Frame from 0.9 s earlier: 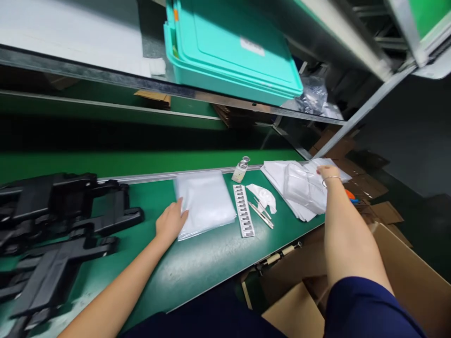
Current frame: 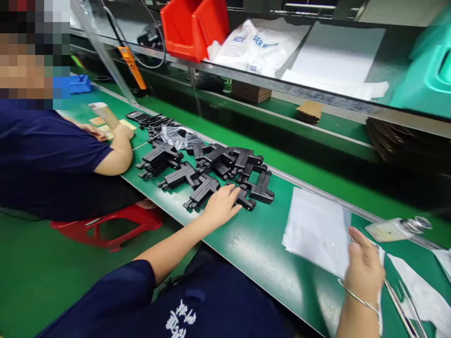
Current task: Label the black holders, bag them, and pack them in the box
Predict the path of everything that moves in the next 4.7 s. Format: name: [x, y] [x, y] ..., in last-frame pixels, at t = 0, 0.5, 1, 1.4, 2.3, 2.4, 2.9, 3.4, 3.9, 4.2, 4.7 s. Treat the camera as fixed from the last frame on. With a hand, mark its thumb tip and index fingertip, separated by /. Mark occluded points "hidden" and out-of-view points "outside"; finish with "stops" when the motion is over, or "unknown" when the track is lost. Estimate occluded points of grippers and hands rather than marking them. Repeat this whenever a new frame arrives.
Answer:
black plastic holder: [236, 195] [237, 204] [276, 237] [279, 229] [276, 232] [277, 236] [280, 233] [285, 243] [291, 239] [279, 235] [276, 236]
left hand: [240, 208]/[241, 193] [236, 203]/[233, 184] [273, 217]/[280, 219] [275, 228]/[271, 212] [274, 235]/[269, 215] [272, 244]/[270, 222] [274, 216]/[272, 215] [270, 240]/[279, 222] [281, 238]/[281, 217] [275, 223]/[272, 210] [274, 230]/[269, 211]
right hand: [354, 243]/[351, 228] [257, 249]/[256, 235] [287, 267]/[287, 235] [316, 242]/[306, 256] [311, 233]/[305, 256] [308, 232]/[307, 256] [308, 248]/[302, 237] [297, 257]/[305, 240] [310, 260]/[307, 238] [318, 264]/[310, 250] [310, 258]/[306, 251]

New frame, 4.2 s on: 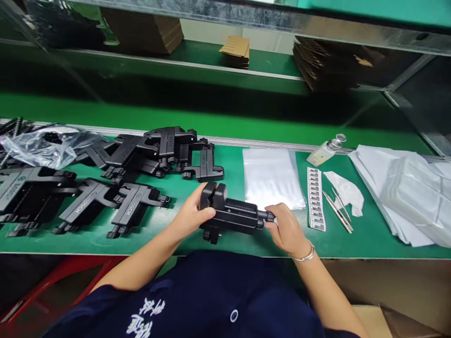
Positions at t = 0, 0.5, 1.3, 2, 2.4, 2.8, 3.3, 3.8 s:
black plastic holder: [233, 212] [233, 213] [233, 213] [239, 205] [240, 203] [235, 201] stops
left hand: [217, 209]/[217, 190] [220, 215]/[216, 192] [224, 228]/[216, 200] [217, 197]/[224, 186] [220, 198]/[225, 185] [210, 183]/[222, 184] [210, 182]/[222, 184] [213, 193]/[221, 182]
right hand: [269, 224]/[262, 212] [265, 218]/[261, 212] [267, 211]/[262, 211] [264, 205]/[261, 205] [266, 200]/[262, 206] [260, 204]/[259, 201] [257, 205]/[257, 200] [257, 201]/[256, 204]

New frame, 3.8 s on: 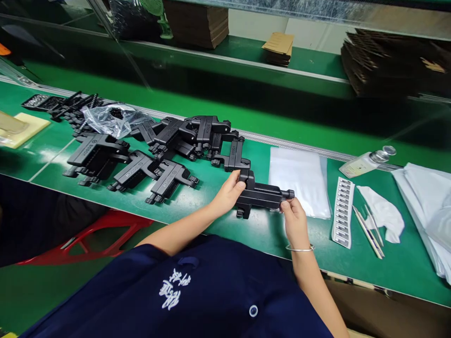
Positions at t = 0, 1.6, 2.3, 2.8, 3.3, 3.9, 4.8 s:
white wiping cloth: [384, 211] [384, 211] [391, 214] [378, 174] [356, 168] [278, 196] [392, 231]
left hand: [245, 181]/[249, 174] [244, 181]/[245, 178] [248, 178]/[245, 183] [248, 170]/[246, 177] [244, 168]/[245, 173] [242, 171]/[245, 173] [250, 173]/[261, 180]
right hand: [282, 200]/[279, 203] [282, 204]/[279, 203] [416, 219]/[420, 235] [386, 155]/[388, 162] [353, 174]/[344, 172] [288, 203]/[278, 193] [284, 225]/[276, 218]

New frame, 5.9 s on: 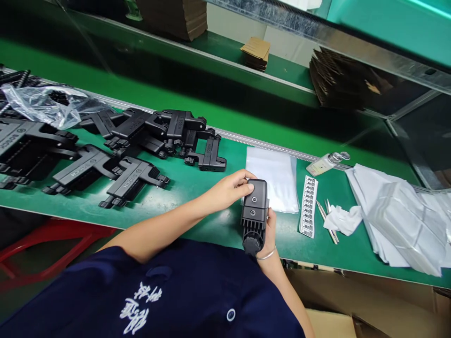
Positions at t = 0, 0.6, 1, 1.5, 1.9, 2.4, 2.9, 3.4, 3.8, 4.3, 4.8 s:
black plastic holder: [254, 214] [253, 207] [249, 205] [230, 204] [229, 202] [228, 194] stops
barcode label sheet: [309, 206] [309, 206] [309, 206] [309, 206] [309, 206] [307, 208] [309, 219] [312, 221] [305, 209] [299, 219] [306, 216]
small barcode sticker: hidden hidden hidden hidden hidden hidden [296, 233] [307, 242] [337, 249] [343, 201] [305, 230]
left hand: [255, 188]/[258, 182] [232, 208]/[238, 175] [228, 189]/[234, 200] [232, 186]/[235, 196] [231, 186]/[236, 195] [226, 184]/[224, 168] [298, 238]/[297, 227] [309, 239]/[303, 234] [302, 239]/[303, 232] [319, 281]/[319, 250] [232, 186]/[237, 186]
right hand: [268, 205]/[251, 205] [277, 221]/[273, 198] [272, 209]/[268, 206] [237, 220]/[247, 208] [292, 212]/[294, 202] [307, 224]/[309, 219] [304, 234]/[299, 229] [310, 245]/[307, 241] [341, 258]/[334, 252] [331, 217]/[334, 200] [289, 236]/[301, 225]

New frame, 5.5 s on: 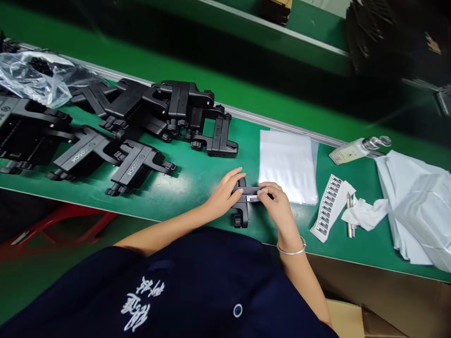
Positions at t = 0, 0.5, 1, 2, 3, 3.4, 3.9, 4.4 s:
small barcode sticker: [253, 198] [251, 197] [251, 198] [253, 198] [254, 197] [243, 198] [241, 205] [238, 203]
left hand: [240, 189]/[246, 176] [241, 189]/[246, 176] [241, 190]/[246, 176] [244, 207]/[249, 202] [250, 207]/[255, 199] [227, 182]/[230, 171] [231, 193]/[233, 172] [235, 177]/[237, 178]
right hand: [259, 192]/[259, 198] [258, 192]/[257, 199] [257, 192]/[257, 198] [267, 204]/[266, 186] [266, 204]/[265, 187] [252, 207]/[256, 190] [281, 196]/[276, 204] [278, 211]/[275, 203]

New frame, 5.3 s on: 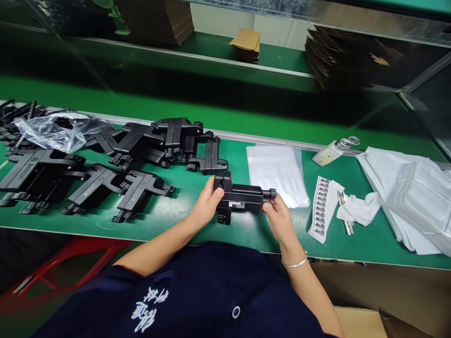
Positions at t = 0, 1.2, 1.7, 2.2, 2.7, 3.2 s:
right hand: [264, 202]/[261, 197] [265, 193]/[262, 207] [264, 194]/[262, 194] [263, 195]/[262, 193] [262, 196]/[260, 198] [256, 193]/[254, 196]

